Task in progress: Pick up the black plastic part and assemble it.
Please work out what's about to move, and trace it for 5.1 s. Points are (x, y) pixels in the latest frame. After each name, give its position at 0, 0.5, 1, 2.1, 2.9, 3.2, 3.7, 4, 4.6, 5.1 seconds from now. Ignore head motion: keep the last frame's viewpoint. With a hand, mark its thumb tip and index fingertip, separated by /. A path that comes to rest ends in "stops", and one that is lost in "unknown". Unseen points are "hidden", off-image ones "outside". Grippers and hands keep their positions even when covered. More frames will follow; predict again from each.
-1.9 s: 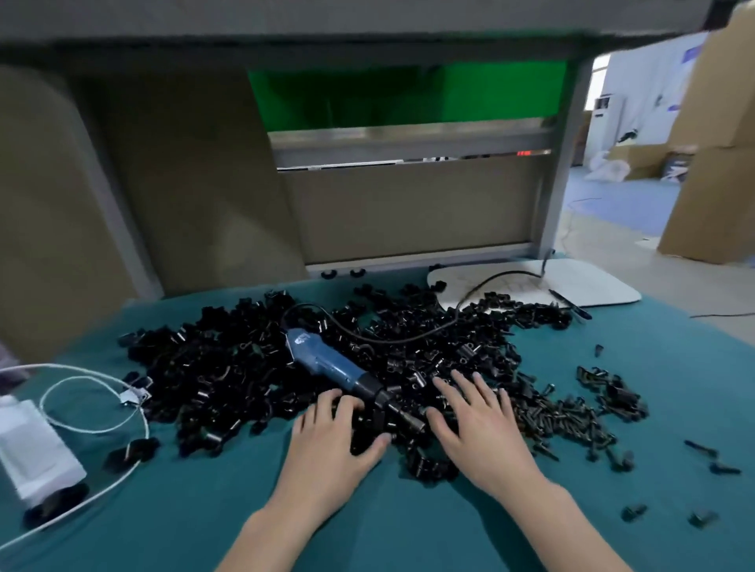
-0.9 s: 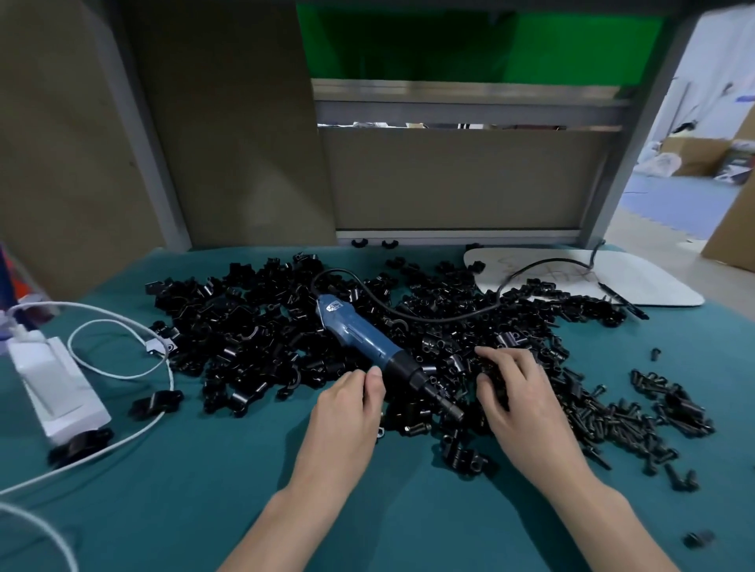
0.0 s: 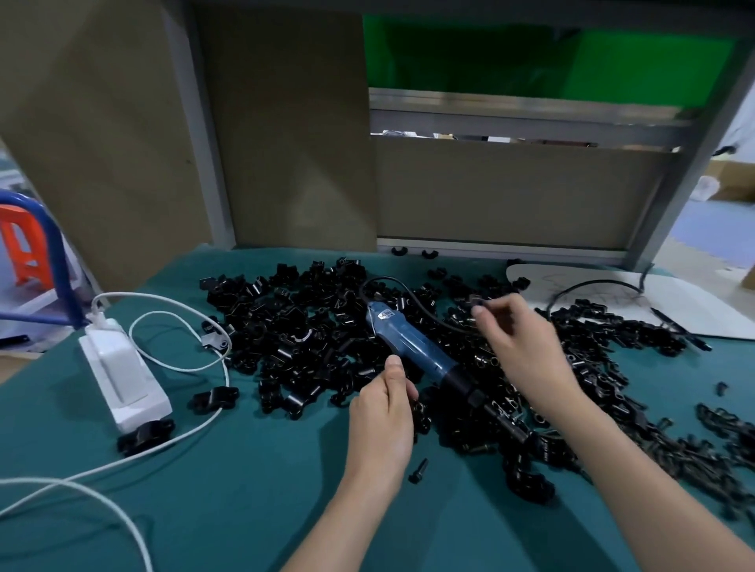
black plastic clamp body: (481, 307) (554, 397) (542, 390) hidden (361, 311) (489, 428) (501, 410) (507, 419) (512, 422) (522, 423)
black plastic clamp half: (419, 416) (419, 426) (428, 424) hidden (317, 360) (429, 393) (479, 402) (490, 409) (490, 414) (487, 404)
left hand: (392, 356)/(418, 402) (395, 360)/(420, 412) (406, 362)/(426, 416) (245, 361)/(250, 348) (285, 345)/(320, 337) (417, 373)/(418, 371) (467, 395)/(481, 376) (502, 413)/(501, 390) (493, 430)/(512, 399) (493, 422)/(485, 384)
right hand: (474, 308)/(476, 314) (546, 380)/(530, 359) (551, 386)/(535, 357) (310, 319)/(321, 274) (377, 307)/(372, 296) (493, 435)/(475, 411) (517, 414)/(484, 405) (517, 416)/(476, 406) (529, 403)/(493, 404) (535, 407)/(498, 393)

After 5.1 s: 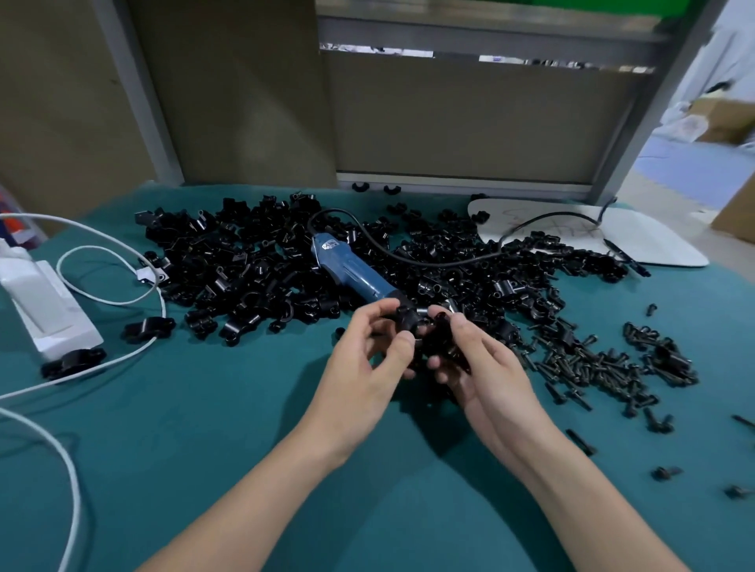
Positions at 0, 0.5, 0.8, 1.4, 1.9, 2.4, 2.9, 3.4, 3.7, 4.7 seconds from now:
black plastic clamp body: (441, 336) (436, 334) (438, 330) (437, 334) (596, 327) (593, 326) (590, 327) (578, 329) (542, 342) (500, 373)
black plastic clamp half: (407, 320) (422, 331) (424, 330) (425, 338) (586, 328) (584, 326) (582, 328) (570, 331) (532, 343) (484, 373)
left hand: (410, 335)/(408, 302) (424, 346)/(426, 315) (433, 358)/(429, 320) (437, 361)/(430, 324) (441, 372)/(438, 339) (488, 368)/(506, 358) (462, 339)/(456, 331) (473, 336)/(466, 345) (496, 335)/(496, 337) (469, 352)/(475, 351)
right hand: (452, 320)/(423, 311) (437, 327)/(419, 309) (440, 330)/(423, 309) (438, 329)/(423, 317) (621, 311)/(587, 309) (608, 311)/(582, 312) (608, 313)/(586, 316) (596, 314)/(571, 313) (544, 328)/(528, 318) (483, 368)/(470, 348)

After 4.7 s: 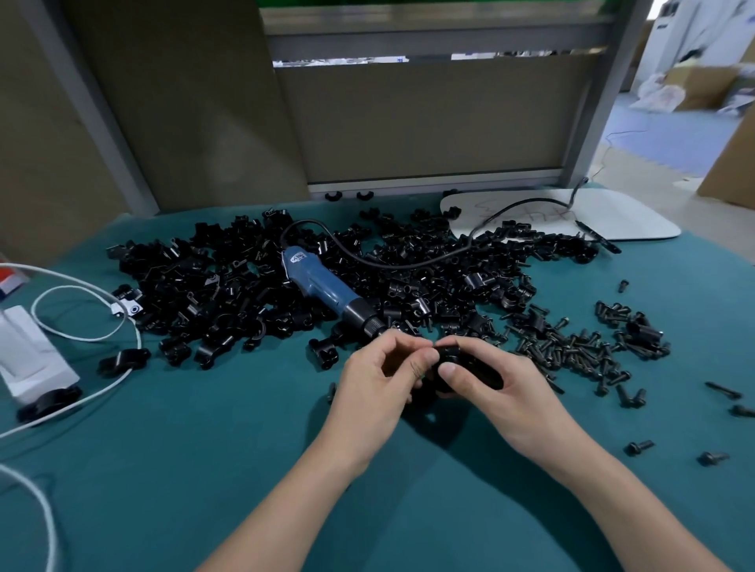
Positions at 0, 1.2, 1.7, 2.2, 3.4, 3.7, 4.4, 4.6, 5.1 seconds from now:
left hand: (432, 349)/(436, 348) (427, 351)/(432, 348) (428, 345)/(434, 365) (429, 350)/(437, 356) (436, 355)/(439, 362) (428, 349)/(416, 381) (432, 353)/(435, 360) (433, 356)/(435, 361) (432, 357)/(434, 351)

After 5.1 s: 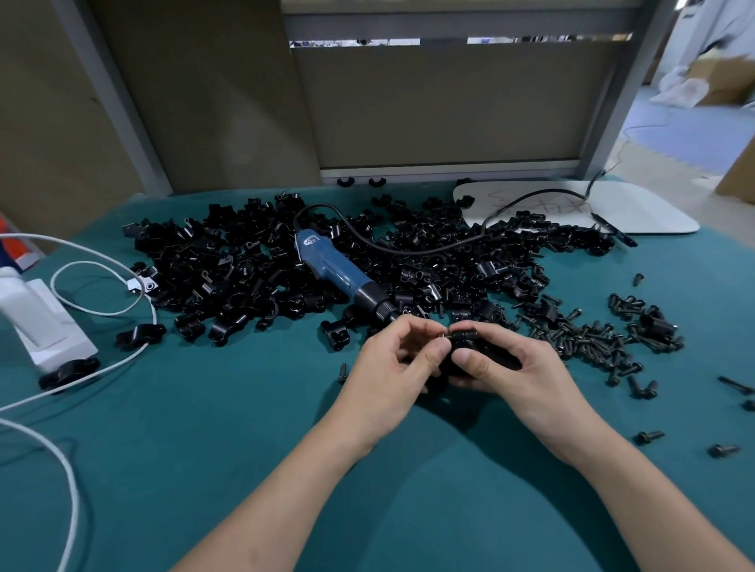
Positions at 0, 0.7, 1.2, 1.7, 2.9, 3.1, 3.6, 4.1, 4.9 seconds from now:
black plastic clamp body: (474, 350) (467, 357) (471, 354) (472, 356) (529, 321) (644, 302) (652, 312) (548, 320) hidden
black plastic clamp half: (460, 351) (453, 357) (458, 353) (457, 355) (516, 316) (635, 303) (644, 312) (540, 318) hidden
dark metal screw: (444, 336) (442, 336) (441, 336) hidden (425, 303) hidden hidden hidden hidden
left hand: (445, 340)/(447, 334) (438, 325)/(437, 359) (438, 322)/(438, 354) (439, 333)/(445, 349) (423, 277)/(420, 316) (495, 266)/(470, 288) (540, 304)/(546, 300) (382, 303)/(397, 300) (184, 302)/(189, 292)
right hand: (460, 352)/(447, 328) (446, 364)/(436, 332) (451, 361)/(442, 332) (450, 359)/(441, 338) (502, 321)/(503, 296) (675, 288)/(652, 277) (677, 298)/(658, 293) (527, 309)/(532, 289) (253, 252)/(267, 239)

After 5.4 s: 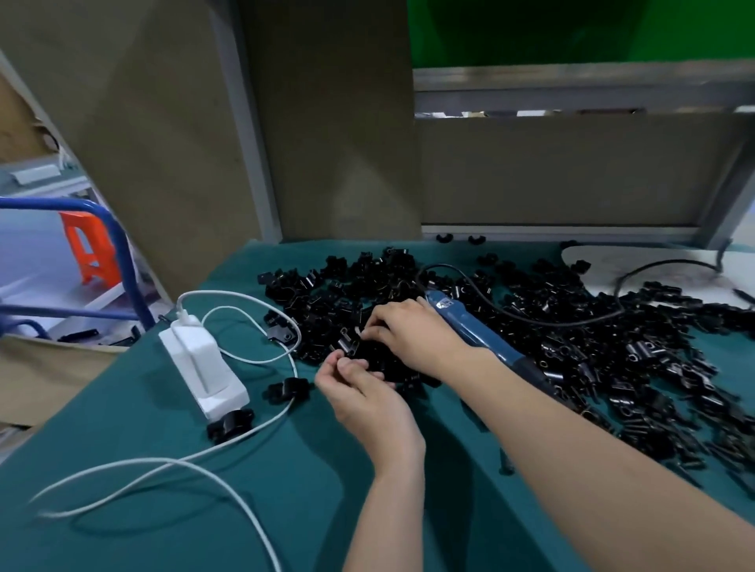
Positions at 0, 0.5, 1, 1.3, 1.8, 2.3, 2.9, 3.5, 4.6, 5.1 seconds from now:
black plastic clamp body: hidden (509, 312) (705, 388) (690, 393) (646, 395) (631, 402) (630, 403) (682, 457) (677, 465) (681, 466)
black plastic clamp half: (474, 415) (474, 415) (474, 415) (487, 409) (539, 371) (599, 409) (604, 408) (650, 451) (643, 457) (646, 456)
dark metal screw: hidden (348, 339) hidden hidden hidden hidden hidden (618, 423) (626, 435) (633, 434)
left hand: (337, 365)/(340, 353) (347, 357)/(350, 343) (410, 359)/(439, 357) (514, 397)/(473, 391) (554, 384)/(538, 382) (616, 425)/(610, 402) (616, 425)/(616, 396) (605, 426)/(633, 417) (614, 427)/(623, 436) (622, 437)/(636, 433)
right hand: (363, 327)/(368, 330) (517, 293)/(494, 304) (737, 367)/(653, 356) (713, 380)/(666, 360) (658, 397)/(619, 372) (660, 413)/(610, 383) (640, 405)/(610, 377) (676, 461)/(658, 420) (656, 469)/(637, 431) (658, 468)/(638, 432)

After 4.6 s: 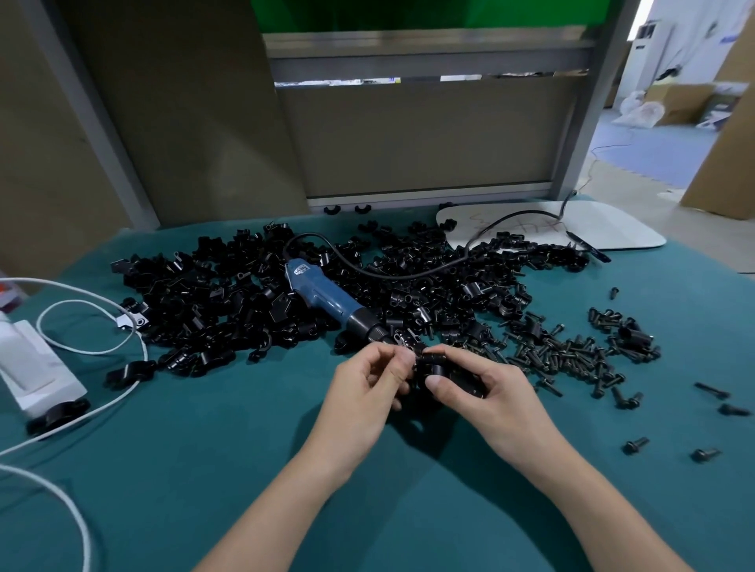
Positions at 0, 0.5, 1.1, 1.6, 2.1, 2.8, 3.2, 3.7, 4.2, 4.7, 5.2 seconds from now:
black plastic clamp body: (444, 374) (446, 374) (447, 377) (447, 384) (450, 360) (535, 330) (526, 334) (490, 340) (481, 344) (477, 349) (477, 355)
black plastic clamp half: (429, 374) (432, 372) (433, 374) (433, 382) (441, 364) (527, 328) (519, 333) (482, 338) (472, 343) (468, 348) (470, 354)
dark metal screw: (419, 359) (421, 356) (421, 361) (419, 365) (436, 351) hidden hidden hidden hidden hidden hidden
dark metal screw: hidden hidden hidden hidden hidden hidden hidden hidden (447, 340) (449, 346) (456, 352)
left hand: (410, 353)/(418, 359) (416, 360)/(421, 354) (414, 364)/(420, 365) (414, 366)/(416, 385) (416, 347)/(420, 343) (449, 337)/(467, 326) (473, 327)/(466, 326) (457, 357)/(475, 321) (449, 341)/(459, 328) (453, 349)/(457, 341) (460, 353)/(464, 357)
right hand: (428, 380)/(418, 352) (430, 379)/(418, 353) (430, 382)/(419, 355) (425, 390)/(417, 366) (458, 352)/(436, 343) (550, 314)/(523, 312) (536, 316)/(513, 314) (500, 323)/(471, 320) (484, 328)/(464, 323) (478, 334)/(462, 329) (473, 339)/(458, 338)

